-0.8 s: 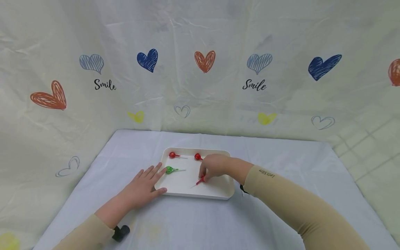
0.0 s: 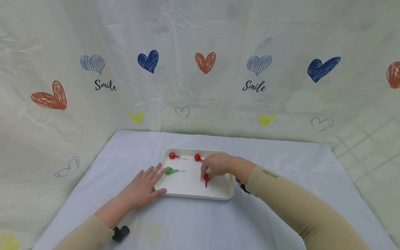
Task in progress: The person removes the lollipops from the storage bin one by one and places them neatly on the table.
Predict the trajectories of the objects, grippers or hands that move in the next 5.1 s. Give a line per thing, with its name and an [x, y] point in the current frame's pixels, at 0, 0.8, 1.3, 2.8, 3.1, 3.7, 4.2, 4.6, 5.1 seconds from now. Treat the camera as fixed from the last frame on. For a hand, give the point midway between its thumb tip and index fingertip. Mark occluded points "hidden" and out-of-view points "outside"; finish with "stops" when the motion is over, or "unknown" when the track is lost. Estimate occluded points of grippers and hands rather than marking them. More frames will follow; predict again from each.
red lollipop: [207, 179] [206, 179] [207, 179] [242, 166] [267, 172] [274, 180] [271, 180] stops
right hand: [210, 179] [210, 179] [210, 179] [248, 164] [271, 172] [279, 179] [276, 179] [275, 178] [274, 174]

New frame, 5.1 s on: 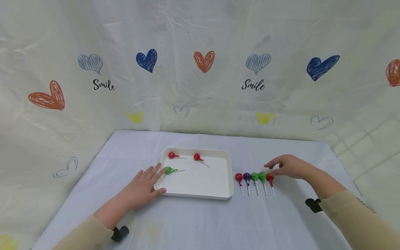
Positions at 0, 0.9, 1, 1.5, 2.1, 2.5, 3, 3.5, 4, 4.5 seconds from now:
right hand: [273, 172] [242, 160] [238, 158] [220, 154] [206, 158] [205, 158] [206, 156] [208, 162] [209, 162] [206, 162]

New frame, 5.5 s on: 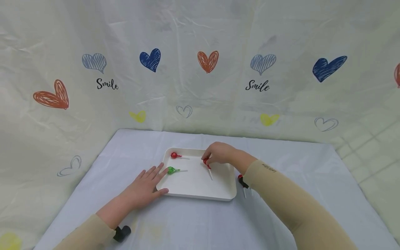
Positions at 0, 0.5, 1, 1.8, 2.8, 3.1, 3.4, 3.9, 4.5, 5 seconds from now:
red lollipop: [206, 163] [214, 158] [235, 157] [274, 169] [281, 180] stops
right hand: [210, 163] [217, 158] [238, 158] [277, 169] [286, 180] [285, 178] [285, 174] [277, 172] [254, 165] [235, 162]

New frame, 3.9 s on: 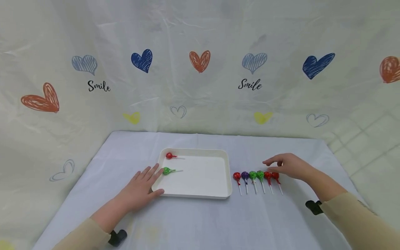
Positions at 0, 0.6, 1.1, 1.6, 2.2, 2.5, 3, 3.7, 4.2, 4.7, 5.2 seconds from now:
green lollipop: [168, 171] [168, 171] [168, 171] [168, 171] [168, 171] [168, 171] [168, 171] [181, 171] [185, 171] stops
right hand: [271, 169] [248, 163] [229, 160] [207, 161] [187, 166] [183, 170] [181, 172] [197, 172] [198, 170] [187, 172] [189, 172]

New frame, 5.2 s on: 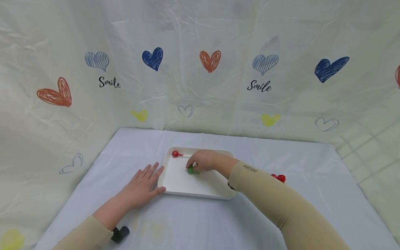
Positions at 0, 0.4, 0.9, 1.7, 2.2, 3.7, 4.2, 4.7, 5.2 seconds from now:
green lollipop: [192, 170] [196, 172] [201, 168] [226, 161] [257, 169] [291, 181] stops
right hand: [195, 172] [199, 174] [205, 169] [231, 161] [261, 168] [296, 180] [296, 179] [293, 174] [270, 166]

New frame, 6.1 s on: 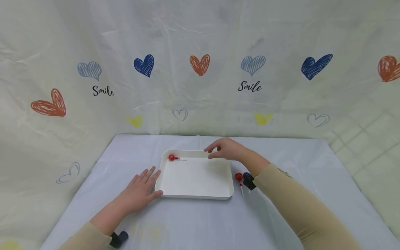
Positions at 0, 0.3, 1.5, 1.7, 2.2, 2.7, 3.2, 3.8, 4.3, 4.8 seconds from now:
red lollipop: [173, 158] [173, 158] [172, 157] [174, 157] [182, 160] [182, 160] [181, 159] [191, 166] [194, 168] [200, 163]
right hand: [212, 156] [203, 157] [188, 164] [191, 165] [198, 169] [194, 164] [185, 162] [193, 167] [198, 168] [204, 163]

